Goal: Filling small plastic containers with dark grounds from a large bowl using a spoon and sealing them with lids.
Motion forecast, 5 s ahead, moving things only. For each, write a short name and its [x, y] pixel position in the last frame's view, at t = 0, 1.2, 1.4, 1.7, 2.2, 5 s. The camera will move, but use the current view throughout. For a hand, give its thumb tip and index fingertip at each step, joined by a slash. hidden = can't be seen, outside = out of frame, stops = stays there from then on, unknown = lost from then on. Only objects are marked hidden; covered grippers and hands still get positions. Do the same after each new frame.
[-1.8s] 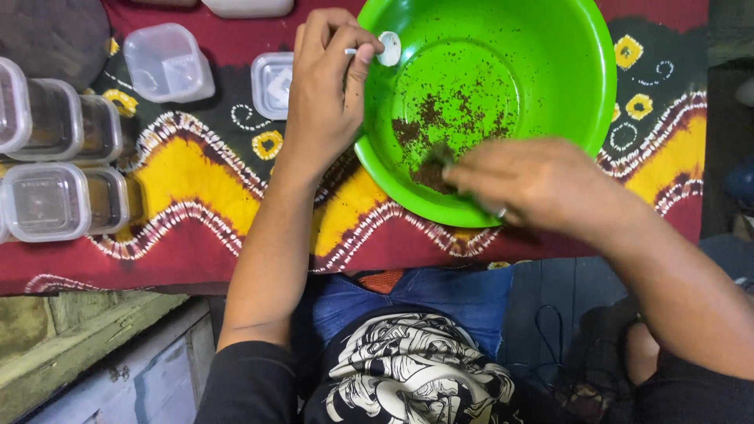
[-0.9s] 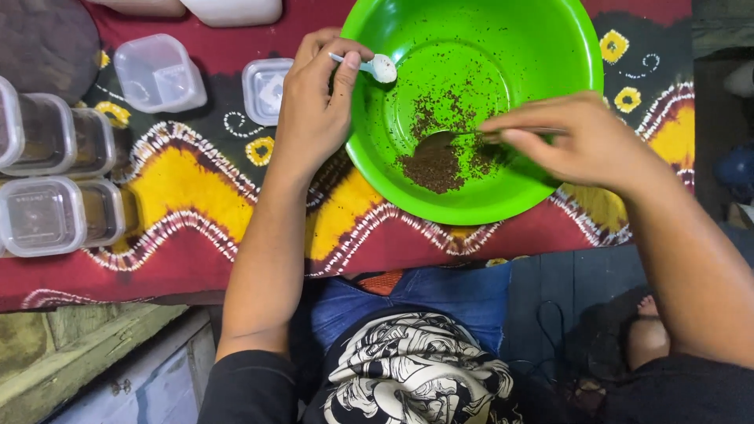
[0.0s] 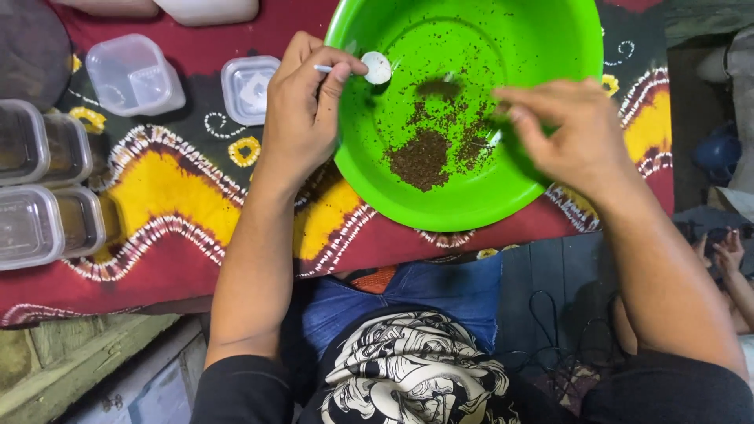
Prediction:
green plastic bowl: [464, 94] [461, 93] [460, 95] [444, 92] stops
metal spoon: [483, 97] [519, 158] [527, 152] [536, 93] [527, 48] [513, 65]
small white plastic spoon: [358, 68] [360, 71] [358, 72] [345, 81] [347, 84] [371, 41]
left hand: [347, 65]/[362, 72] [348, 69]/[361, 75] [345, 67]/[361, 74] [331, 58]/[349, 74] [344, 62]/[331, 19] [346, 17]/[328, 23]
right hand: [511, 111]/[495, 96] [527, 189]/[541, 160] [532, 160]/[545, 151] [571, 101]/[572, 94] [557, 10]/[553, 16] [546, 27]/[548, 28]

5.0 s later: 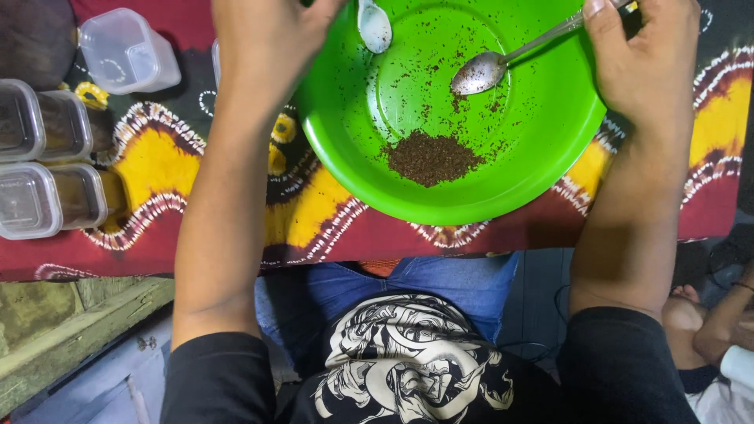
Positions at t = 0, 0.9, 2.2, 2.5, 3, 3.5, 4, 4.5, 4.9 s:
metal spoon: [536, 45] [485, 68] stops
small white plastic spoon: [368, 12] outside stops
small clear plastic container: [125, 51] [125, 51] [157, 89] [179, 86] [180, 83] [173, 87] [135, 79] [275, 44] [405, 44]
left hand: outside [143, 82]/[133, 70] [201, 121]/[56, 64] [215, 127]/[110, 63] [205, 130]/[113, 65] [207, 120]/[121, 62] [215, 117]/[104, 56] [141, 134]/[53, 93] [400, 126]/outside
right hand: outside outside outside [222, 113]/[175, 99] [220, 108]/[219, 107] [194, 123]/[188, 111] [166, 94]/[160, 91] [324, 70]/[326, 72] [451, 106]/[435, 88]

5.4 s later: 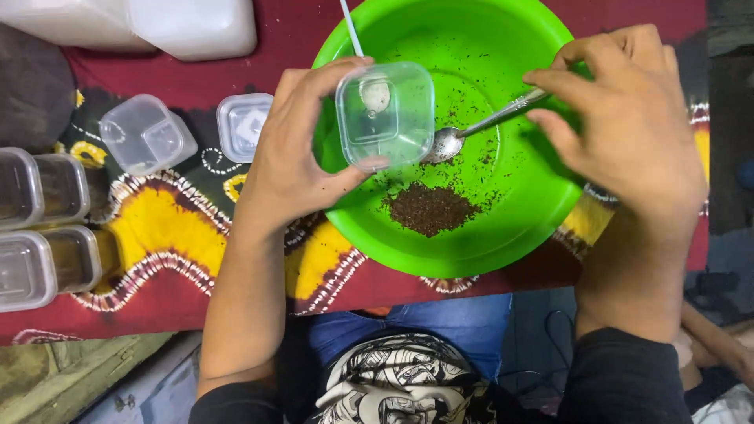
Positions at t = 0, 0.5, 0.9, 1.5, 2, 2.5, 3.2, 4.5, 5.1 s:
metal spoon: [495, 118] [489, 150] [445, 146] [518, 117] [485, 155] [550, 132] [456, 179] [455, 159] [556, 134]
small clear plastic container: [385, 115] [393, 130] [392, 128] [388, 126] [387, 128] [389, 136] [414, 162] [390, 138] [392, 148]
left hand: [392, 166]/[359, 69] [392, 176]/[380, 85] [392, 171]/[377, 81] [394, 177]/[373, 81] [391, 177]/[370, 82] [384, 188]/[367, 89] [406, 200]/[399, 110] [391, 182]/[365, 98] [392, 193]/[367, 107]
right hand: [527, 119]/[532, 69] [529, 144]/[522, 119] [483, 157]/[464, 143] [561, 114]/[555, 107] [514, 126]/[506, 134] [616, 70]/[606, 88] [504, 206]/[489, 200] [472, 151]/[462, 149] [633, 80]/[610, 92]

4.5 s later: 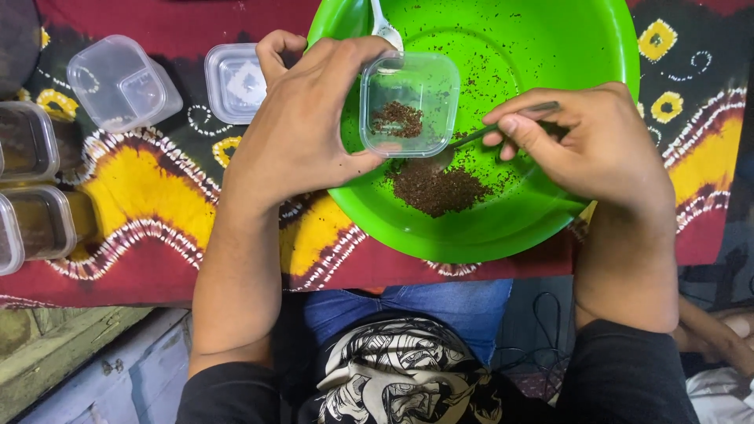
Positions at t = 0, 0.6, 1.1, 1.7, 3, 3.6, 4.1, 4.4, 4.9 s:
metal spoon: [481, 133] [597, 110] [510, 143] [511, 139] [547, 124] [550, 123] [569, 104] [537, 132] [564, 128]
small clear plastic container: [409, 105] [410, 116] [432, 138] [435, 142] [423, 119] [425, 122] [427, 128] [430, 129] [433, 134]
left hand: [405, 155]/[383, 54] [406, 168]/[386, 65] [427, 190]/[405, 90] [422, 189]/[406, 97] [418, 171]/[398, 73] [422, 173]/[397, 75] [419, 179]/[399, 84] [426, 178]/[401, 85] [426, 180]/[407, 89]
right hand: [498, 125]/[485, 122] [692, 51]/[660, 65] [568, 161]/[552, 165] [561, 161]/[536, 150] [586, 87]/[567, 107] [575, 81]/[563, 101] [687, 86]/[647, 82] [608, 153]/[592, 136] [686, 163]/[617, 138]

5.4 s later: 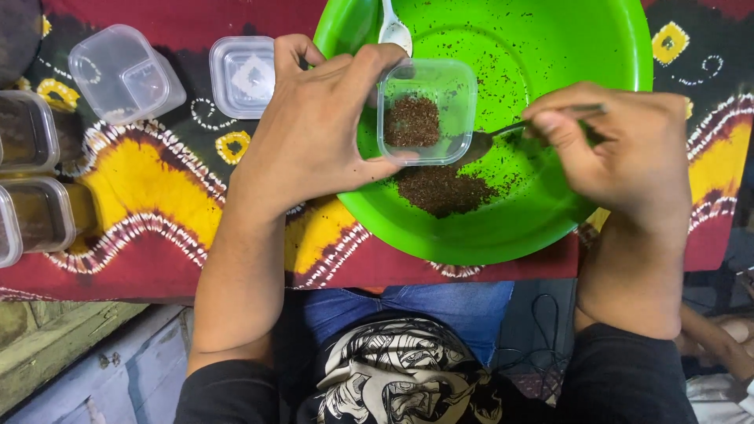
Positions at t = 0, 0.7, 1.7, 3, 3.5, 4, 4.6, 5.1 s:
metal spoon: [518, 125] [593, 120] [524, 123] [517, 156] [508, 163] [512, 164] [502, 180] [516, 176]
small clear plastic container: [426, 112] [426, 118] [448, 148] [451, 144] [445, 143] [448, 143] [443, 150] [447, 152]
left hand: [422, 165]/[397, 66] [418, 170]/[399, 71] [435, 193]/[423, 104] [431, 190]/[425, 97] [428, 189]/[425, 96] [434, 188]/[425, 99] [434, 192]/[417, 107] [436, 192]/[422, 107]
right hand: [538, 113]/[533, 114] [656, 58]/[637, 82] [568, 100]/[550, 109] [562, 183]/[543, 181] [546, 182]/[527, 180] [520, 213]/[519, 224] [531, 230]/[519, 205] [553, 210]/[546, 188]

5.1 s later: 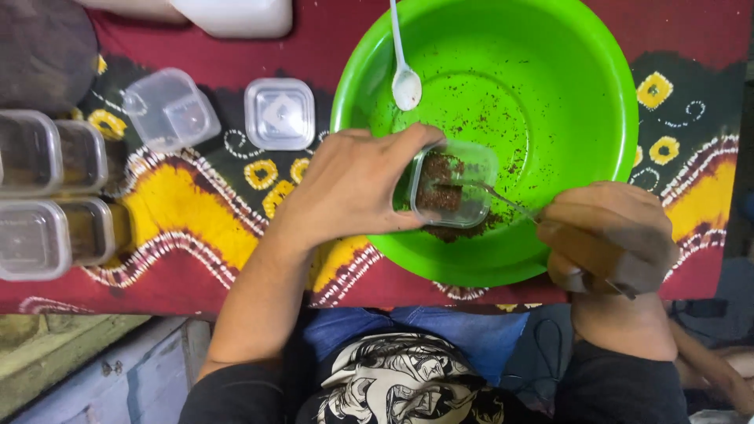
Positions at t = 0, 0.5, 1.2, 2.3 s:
metal spoon: [516, 206] [516, 194] [525, 190] [523, 202]
small clear plastic container: [454, 184] [452, 182] [447, 177] [439, 166]
left hand: [443, 219]/[432, 144] [441, 219]/[431, 140] [435, 214]/[428, 135] [435, 212]/[419, 126]
right hand: [550, 239]/[544, 218] [564, 226]/[543, 217] [649, 270]/[575, 220] [539, 193]/[531, 207]

